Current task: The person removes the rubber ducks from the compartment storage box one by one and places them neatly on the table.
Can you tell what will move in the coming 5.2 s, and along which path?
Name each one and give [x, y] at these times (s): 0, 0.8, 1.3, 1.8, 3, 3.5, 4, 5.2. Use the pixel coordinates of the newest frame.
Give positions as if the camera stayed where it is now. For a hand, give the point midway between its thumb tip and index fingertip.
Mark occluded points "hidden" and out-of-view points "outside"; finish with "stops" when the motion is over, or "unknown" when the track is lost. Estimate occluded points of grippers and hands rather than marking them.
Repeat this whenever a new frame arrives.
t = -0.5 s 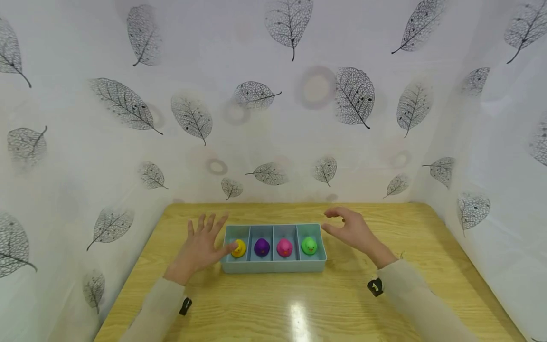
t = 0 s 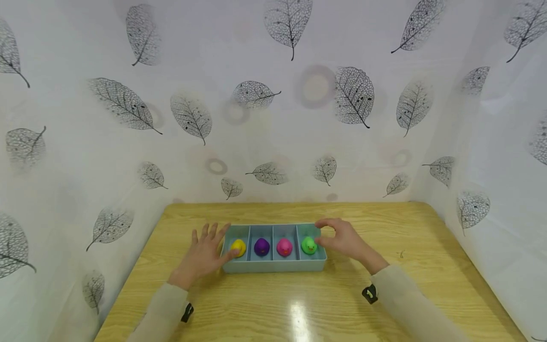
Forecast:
green rubber duck: [309, 245] [309, 245] [309, 245] [309, 245] [308, 243] [307, 238] [318, 226] [343, 227]
right hand: [315, 233] [309, 244] [309, 245] [308, 246] [306, 245] [306, 240] [318, 227] [344, 226]

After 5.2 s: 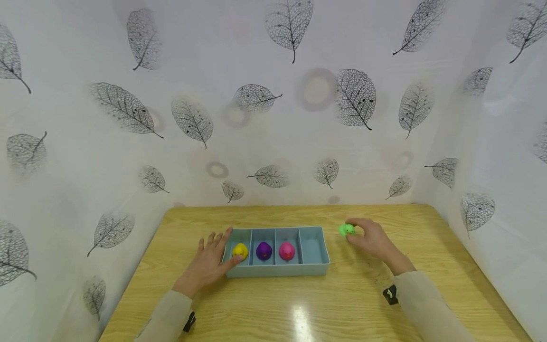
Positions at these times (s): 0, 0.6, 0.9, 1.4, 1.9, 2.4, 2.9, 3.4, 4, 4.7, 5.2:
right hand: [347, 229] [347, 233] [348, 234] [346, 236] [346, 236] [347, 236] [343, 228] [327, 227] [311, 233] [301, 239] [295, 243]

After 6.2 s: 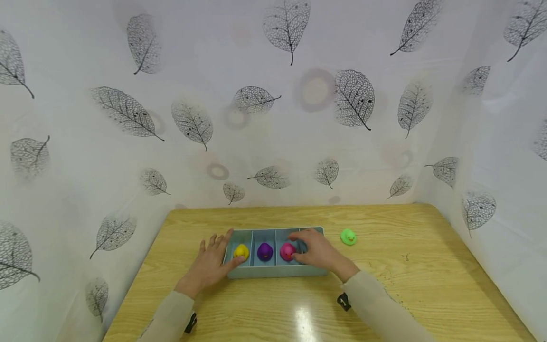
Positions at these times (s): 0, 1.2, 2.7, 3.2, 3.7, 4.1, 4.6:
pink rubber duck: [287, 252] [287, 251] [289, 246] [292, 239] [303, 231] [313, 228] [329, 224]
right hand: [291, 248] [287, 251] [288, 248] [292, 242] [302, 235] [312, 232] [329, 226]

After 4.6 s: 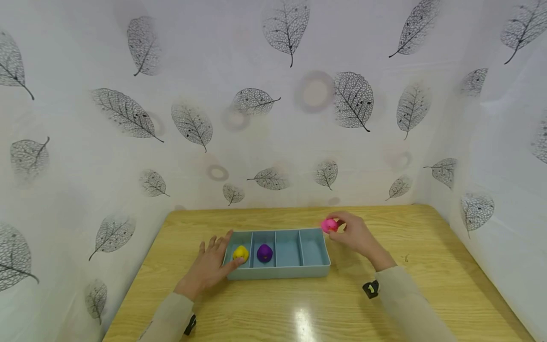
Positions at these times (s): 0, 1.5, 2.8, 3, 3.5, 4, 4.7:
pink rubber duck: [329, 225] [364, 229] [365, 235] stops
right hand: [329, 227] [361, 227] [365, 237] [364, 234] [346, 222] [321, 227] [296, 235]

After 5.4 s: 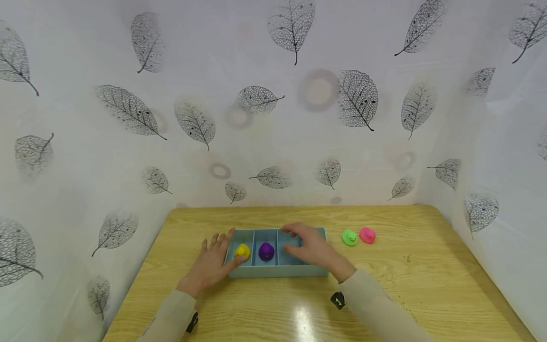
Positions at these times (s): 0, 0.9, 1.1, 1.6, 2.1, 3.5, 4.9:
purple rubber duck: [266, 252] [266, 252] [266, 252] [266, 252] [266, 251] [266, 250] [287, 230]
right hand: [282, 239] [269, 246] [267, 247] [265, 248] [262, 251] [263, 252] [283, 234]

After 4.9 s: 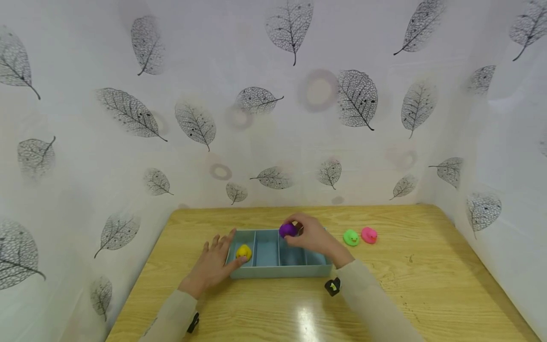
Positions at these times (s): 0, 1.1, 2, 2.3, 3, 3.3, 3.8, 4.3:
purple rubber duck: [287, 231] [320, 226] [357, 219] [366, 220] [382, 223] [386, 226] [387, 230] [386, 232]
right hand: [283, 234] [318, 230] [356, 219] [365, 220] [382, 223] [385, 227] [388, 231] [387, 233]

